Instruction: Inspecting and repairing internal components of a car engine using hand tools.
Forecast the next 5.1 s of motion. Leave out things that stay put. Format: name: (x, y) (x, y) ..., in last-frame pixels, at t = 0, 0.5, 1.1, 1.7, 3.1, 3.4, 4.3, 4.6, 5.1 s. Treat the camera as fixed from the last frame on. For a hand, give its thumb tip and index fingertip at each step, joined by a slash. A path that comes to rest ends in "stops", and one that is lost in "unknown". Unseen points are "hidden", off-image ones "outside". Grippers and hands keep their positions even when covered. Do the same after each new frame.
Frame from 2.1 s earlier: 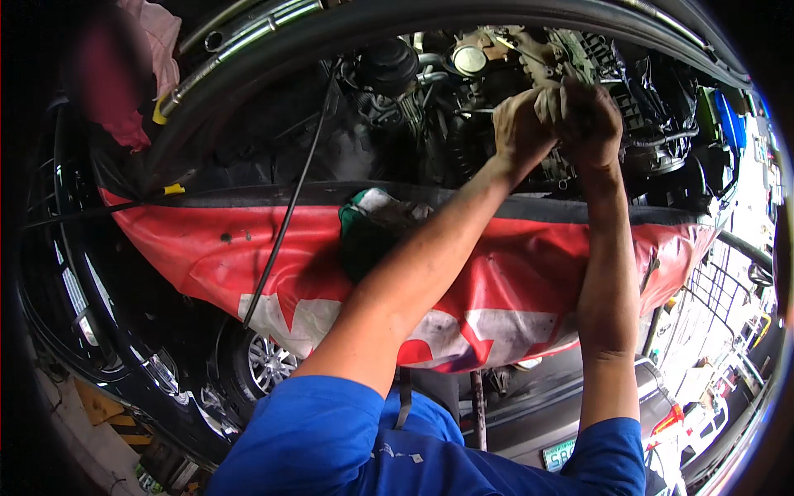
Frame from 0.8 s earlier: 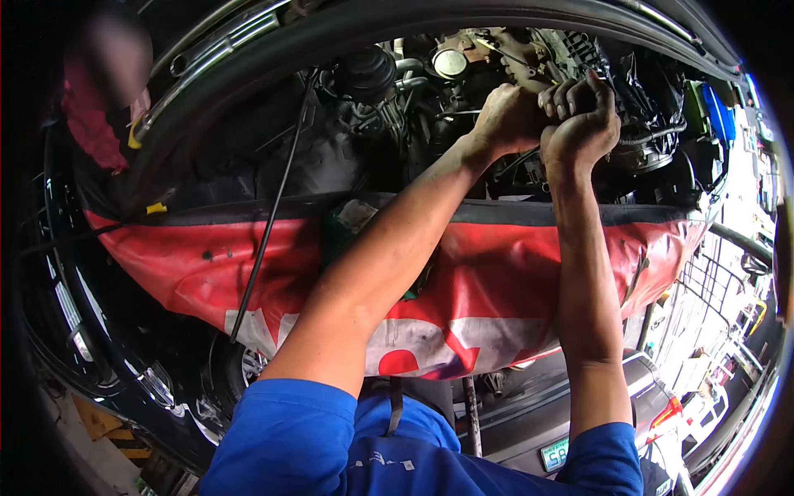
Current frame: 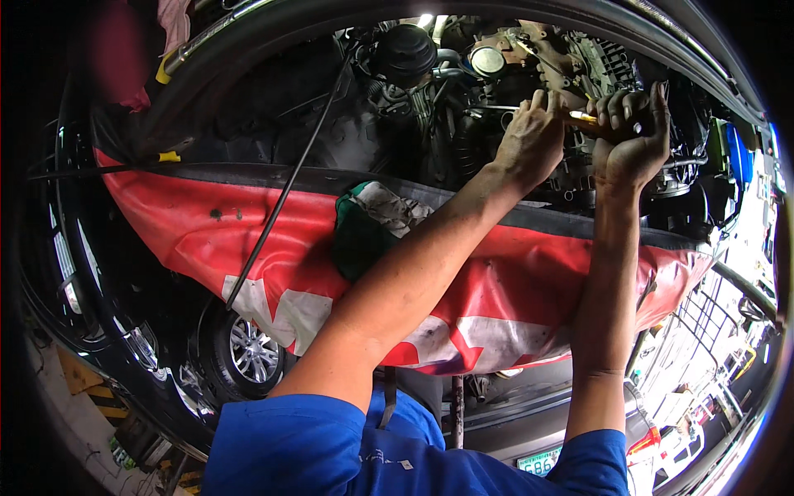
long screwdriver with amber handle: (568, 115) (565, 113) (561, 113) (561, 114) (547, 113) (546, 116) (548, 120) (549, 118) (553, 113)
left hand: (555, 121)/(556, 106) (555, 119)/(561, 101) (555, 119)/(560, 99) (556, 118)/(562, 99) (591, 132)/(582, 100) (597, 133)/(593, 111) (594, 139)/(587, 124) (593, 147)/(592, 125) (581, 137)/(579, 117)
right hand: (662, 96)/(639, 108) (649, 81)/(628, 104) (641, 77)/(621, 103) (641, 77)/(621, 101) (585, 78)/(574, 67) (595, 83)/(581, 93) (575, 80)/(566, 83) (582, 75)/(573, 82) (601, 71)/(589, 63)

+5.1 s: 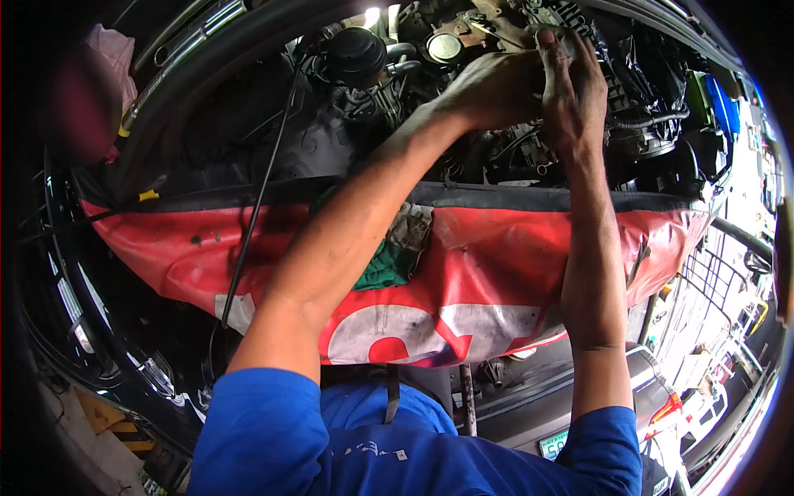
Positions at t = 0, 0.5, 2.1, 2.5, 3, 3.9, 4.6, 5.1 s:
long screwdriver with amber handle: (511, 87) (488, 85) (498, 82) (502, 83) (524, 79) (501, 82) (502, 85) (503, 90)
left hand: (546, 106)/(542, 87) (525, 201)/(495, 197) (535, 166)/(529, 171) (505, 104)/(481, 77) (540, 103)/(520, 82) (528, 102)/(492, 80) (531, 103)/(499, 87) (564, 104)/(554, 93)
right hand: (548, 33)/(540, 29) (534, 31)/(535, 21) (561, 54)/(542, 29) (552, 41)/(558, 32) (592, 40)/(580, 24) (553, 68)/(549, 42) (552, 79)/(537, 65) (528, 62)/(513, 34)

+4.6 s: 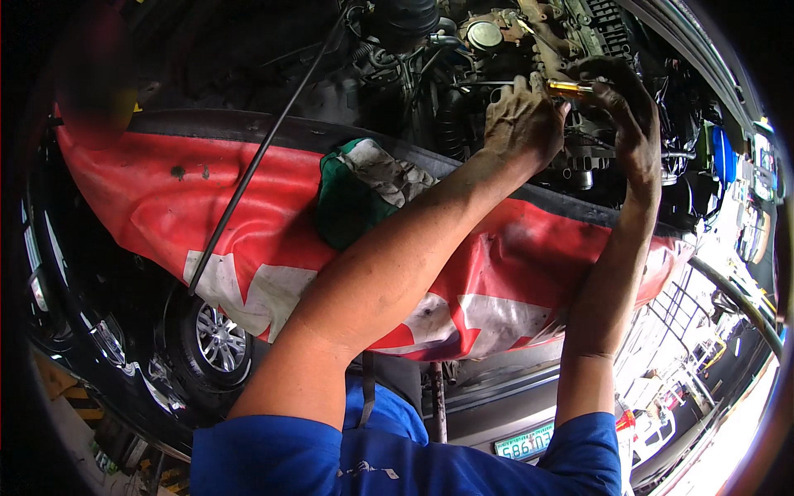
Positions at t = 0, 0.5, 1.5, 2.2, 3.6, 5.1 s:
long screwdriver with amber handle: (548, 84) (557, 89) (562, 82) (569, 88) (559, 82) (554, 80)
left hand: (568, 109)/(538, 86) (605, 119)/(597, 106) (573, 105)/(572, 87) (581, 104)/(580, 84) (560, 109)/(563, 69) (554, 101)/(560, 75)
right hand: (606, 94)/(589, 76) (598, 72)/(583, 42) (603, 57)/(611, 55) (630, 90)/(628, 65) (597, 76)/(598, 69) (596, 70)/(597, 65)

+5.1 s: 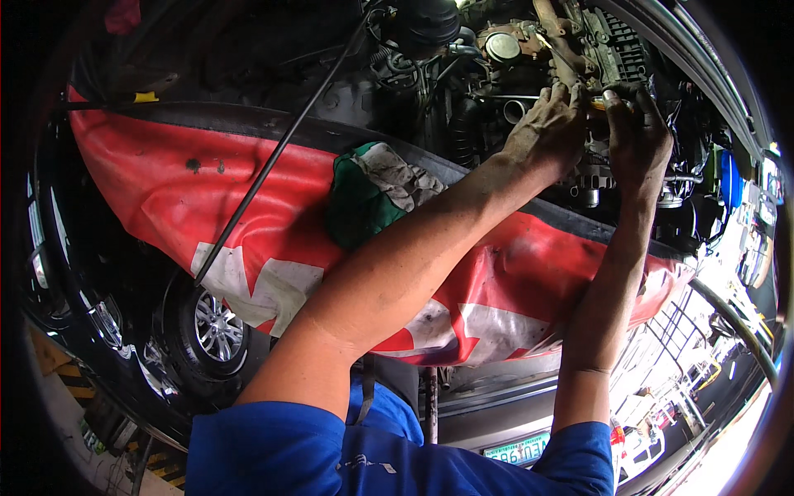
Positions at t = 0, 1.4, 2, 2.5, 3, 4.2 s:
long screwdriver with amber handle: (571, 100) (579, 108) (574, 115) (577, 105) (592, 104) (566, 100)
left hand: (569, 121)/(577, 95) (630, 144)/(626, 108) (613, 149)/(610, 132) (590, 127)/(594, 99) (583, 120)/(598, 93) (568, 113)/(578, 87)
right hand: (612, 94)/(613, 89) (624, 99)/(612, 83) (633, 96)/(615, 101) (610, 82)/(621, 84) (635, 102)/(643, 87) (621, 117)/(613, 94)

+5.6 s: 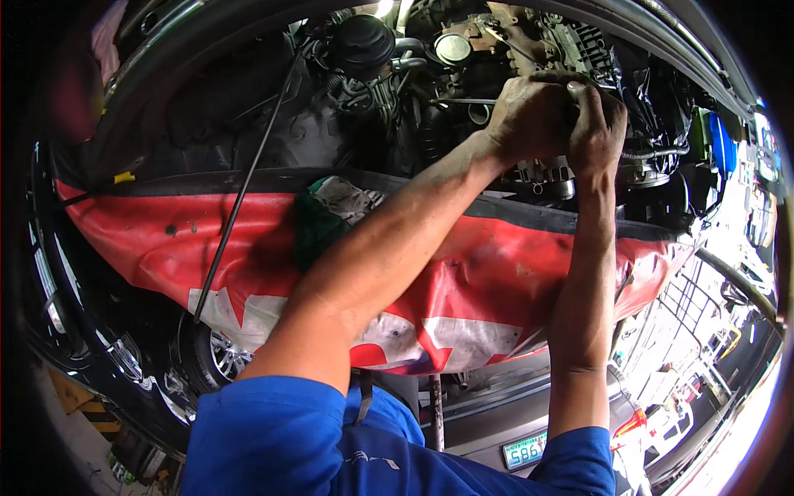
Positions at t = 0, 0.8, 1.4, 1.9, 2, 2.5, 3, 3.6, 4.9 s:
long screwdriver with amber handle: (521, 104) (526, 95) (522, 94) (516, 90) (512, 90) (511, 90) (510, 91) (510, 92) (523, 101)
left hand: (580, 129)/(576, 111) (549, 117)/(537, 92) (544, 103)/(548, 66) (538, 99)/(545, 63) (538, 96)/(543, 62) (539, 96)/(543, 60) (528, 99)/(536, 64) (532, 101)/(549, 68) (538, 107)/(542, 78)
right hand: (571, 95)/(562, 78) (575, 62)/(573, 59) (586, 81)/(588, 60) (576, 88)/(568, 67) (573, 87)/(567, 67) (569, 87)/(562, 66) (569, 93)/(561, 73) (566, 82)/(560, 72) (583, 86)/(559, 56)

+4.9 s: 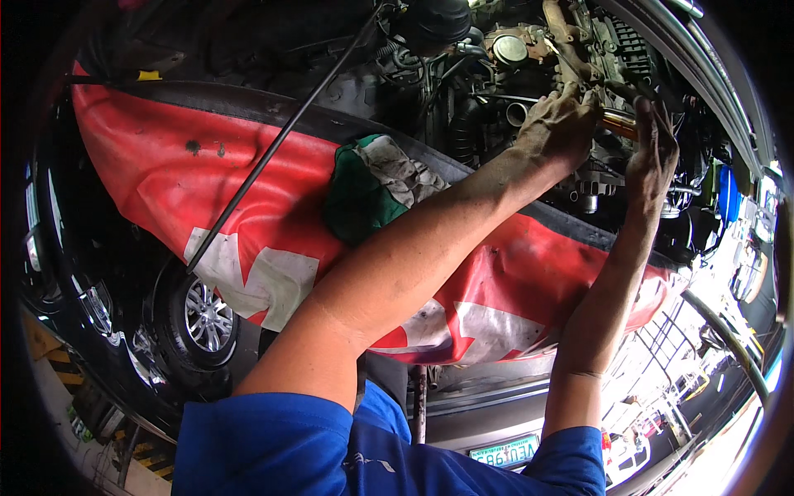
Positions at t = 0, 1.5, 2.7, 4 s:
long screwdriver with amber handle: (578, 113) (569, 121) (563, 121) (586, 118)
left hand: (588, 122)/(597, 98) (609, 168)/(610, 142) (586, 144)/(574, 131) (590, 133)/(598, 118)
right hand: (636, 114)/(623, 84) (607, 109)/(601, 93) (609, 106)/(589, 133) (632, 109)/(624, 108)

